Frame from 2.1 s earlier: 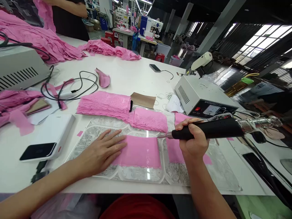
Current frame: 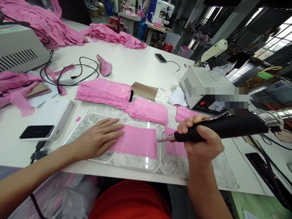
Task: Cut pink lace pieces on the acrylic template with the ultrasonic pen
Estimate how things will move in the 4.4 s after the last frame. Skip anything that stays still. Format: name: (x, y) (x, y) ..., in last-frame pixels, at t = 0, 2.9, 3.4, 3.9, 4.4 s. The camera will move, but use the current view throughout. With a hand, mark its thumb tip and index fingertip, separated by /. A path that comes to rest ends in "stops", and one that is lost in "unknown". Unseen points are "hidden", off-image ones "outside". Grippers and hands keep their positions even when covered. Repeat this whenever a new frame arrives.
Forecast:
black-handled ultrasonic pen: (224, 127) hidden hidden hidden (278, 155)
left hand: (114, 140)/(125, 134) (153, 201)/(158, 192) (113, 173)/(116, 161) (106, 174)/(107, 156) (139, 177)/(151, 171)

